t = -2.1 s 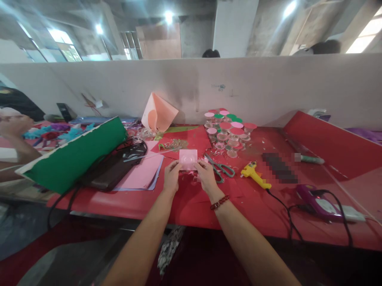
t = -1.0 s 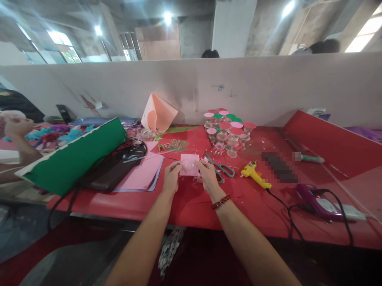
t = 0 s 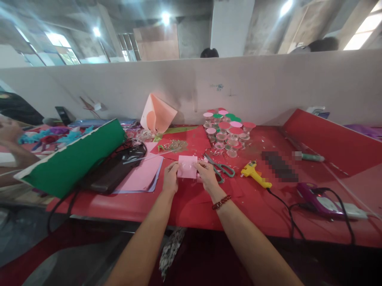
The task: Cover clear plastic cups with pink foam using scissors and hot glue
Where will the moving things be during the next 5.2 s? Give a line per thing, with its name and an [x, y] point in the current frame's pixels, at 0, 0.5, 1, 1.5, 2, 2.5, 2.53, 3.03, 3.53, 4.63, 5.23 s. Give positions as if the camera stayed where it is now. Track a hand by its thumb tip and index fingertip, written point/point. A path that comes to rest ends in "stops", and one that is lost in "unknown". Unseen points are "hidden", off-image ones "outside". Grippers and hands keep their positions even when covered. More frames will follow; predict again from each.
pink foam square on a clear cup: [187, 167] [186, 171] [186, 162] [185, 164] [186, 162] [188, 163] [187, 163] [187, 163] [189, 161] [187, 158] [187, 158]
left hand: [182, 166]/[182, 169] [184, 166]/[183, 167] [182, 161]/[182, 162] [187, 164]/[186, 160] [185, 163]/[182, 156] [184, 163]/[180, 159] [184, 163]/[180, 160] [185, 164]/[182, 161] [186, 164]/[183, 163] [191, 167]/[188, 164] [189, 167]/[189, 164]

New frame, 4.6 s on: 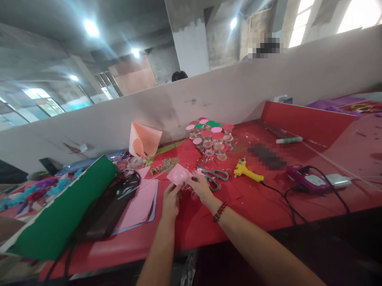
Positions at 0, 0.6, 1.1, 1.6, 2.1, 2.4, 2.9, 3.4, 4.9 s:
pink foam square on a clear cup: [179, 176] [179, 175] [181, 176] [183, 176] [186, 181] [190, 190] [191, 193] stops
left hand: [184, 183]/[182, 180] [183, 184]/[182, 181] [180, 184]/[180, 182] [180, 184]/[180, 181] [183, 188]/[181, 179] [186, 198]/[184, 188] [189, 203]/[188, 193] [191, 203]/[189, 193] [163, 270]/[164, 261]
right hand: [186, 180]/[186, 183] [185, 179]/[186, 182] [188, 178]/[186, 180] [189, 180]/[188, 181] [194, 183]/[194, 186] [196, 192]/[199, 196] [200, 197]/[201, 199] stops

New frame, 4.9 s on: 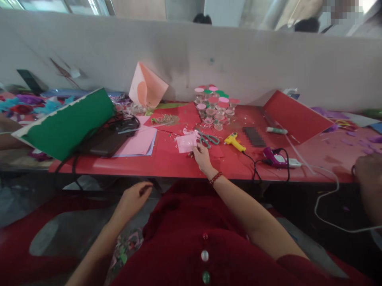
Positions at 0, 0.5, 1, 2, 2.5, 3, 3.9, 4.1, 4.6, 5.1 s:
pink foam square on a clear cup: [187, 143] [179, 138] [173, 133] [176, 132] [172, 134] [169, 133] stops
left hand: [155, 182]/[155, 180] [174, 139]/[174, 138] [169, 134]/[170, 135] [173, 135]/[173, 128] [174, 134]/[172, 133] [170, 133]/[169, 132] [166, 132]/[166, 127] stops
right hand: [192, 146]/[194, 150] [184, 141]/[183, 144] [178, 136]/[179, 139] [181, 136]/[183, 139] [177, 138]/[179, 142] [178, 139]/[178, 142] [192, 132]/[190, 135] [204, 137]/[203, 134] [204, 141]/[205, 135] [203, 138]/[206, 135]

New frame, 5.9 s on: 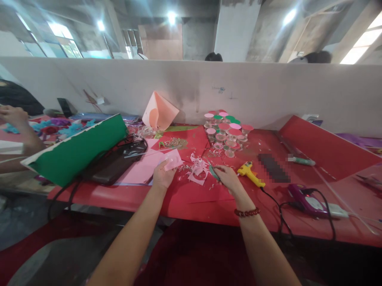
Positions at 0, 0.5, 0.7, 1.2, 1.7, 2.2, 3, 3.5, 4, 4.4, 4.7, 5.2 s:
pink foam square on a clear cup: [173, 160] [172, 161] [171, 160] [172, 160] [171, 160] [170, 161] [169, 161] [171, 161] [175, 161] [174, 161] [178, 159] [197, 176]
green-handled scissors: [213, 172] [205, 161] [209, 158] [211, 161] [211, 165] [211, 163] [210, 160] [214, 151] [219, 155] stops
clear plastic cup: [198, 172] [198, 172] [198, 172] [198, 172] [198, 172] [198, 172] [198, 172] [198, 172] [198, 171] [205, 165] [229, 153] [230, 155]
left hand: [169, 160]/[169, 157] [168, 160]/[168, 157] [168, 160]/[167, 157] [167, 160]/[167, 157] [167, 160]/[166, 156] [166, 160]/[165, 156] [165, 160]/[165, 155] [165, 160]/[166, 155] [173, 161]/[172, 158] [172, 160]/[172, 156] [175, 159]/[174, 156] [196, 175]/[196, 169]
right hand: [212, 169]/[210, 170] [206, 160]/[211, 164] [208, 159]/[211, 165] [210, 159]/[212, 166] [209, 163]/[212, 170] [209, 159]/[211, 164] [211, 163]/[211, 162] [219, 156]/[218, 153] [196, 176]/[194, 165] [203, 167]/[202, 160] [218, 155]/[220, 148] [195, 176]/[193, 175]

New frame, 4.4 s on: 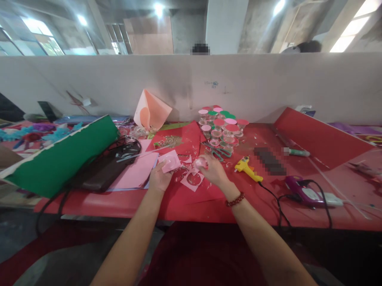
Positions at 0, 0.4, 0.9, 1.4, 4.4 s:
pink foam square on a clear cup: [169, 161] [173, 159] [193, 176] [229, 170] [169, 210]
clear plastic cup: [201, 164] [226, 150] stops
left hand: [167, 161]/[167, 157] [170, 159]/[169, 156] [192, 175]/[192, 169] [164, 184]/[157, 173] unknown
right hand: [199, 165]/[199, 158] [215, 153]/[216, 145] [191, 176]/[189, 175] [227, 168]/[225, 167] [165, 223]/[169, 215]

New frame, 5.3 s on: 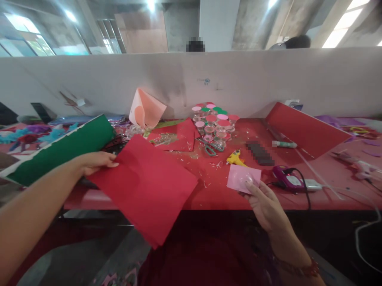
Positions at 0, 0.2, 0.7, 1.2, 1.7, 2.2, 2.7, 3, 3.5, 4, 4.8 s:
pink foam square on a clear cup: [244, 180] [247, 179] [225, 177] [192, 152] [179, 148] [180, 149] [178, 149] [173, 145] stops
clear plastic cup: [220, 145] [220, 145] [220, 145] [220, 145] [218, 145] [216, 145] [215, 145] [195, 148] [184, 156] stops
large red sheet: [146, 187] [157, 183] [180, 174] [188, 172] stops
right hand: [247, 182]/[243, 177] [250, 181]/[247, 175] [227, 178]/[224, 175] [190, 154]/[191, 153] [210, 149]/[210, 147] [207, 150]/[207, 150] [215, 147]/[217, 143] [196, 148]/[199, 144] [209, 151]/[211, 146] [202, 143]/[202, 149] [205, 150]/[206, 153]

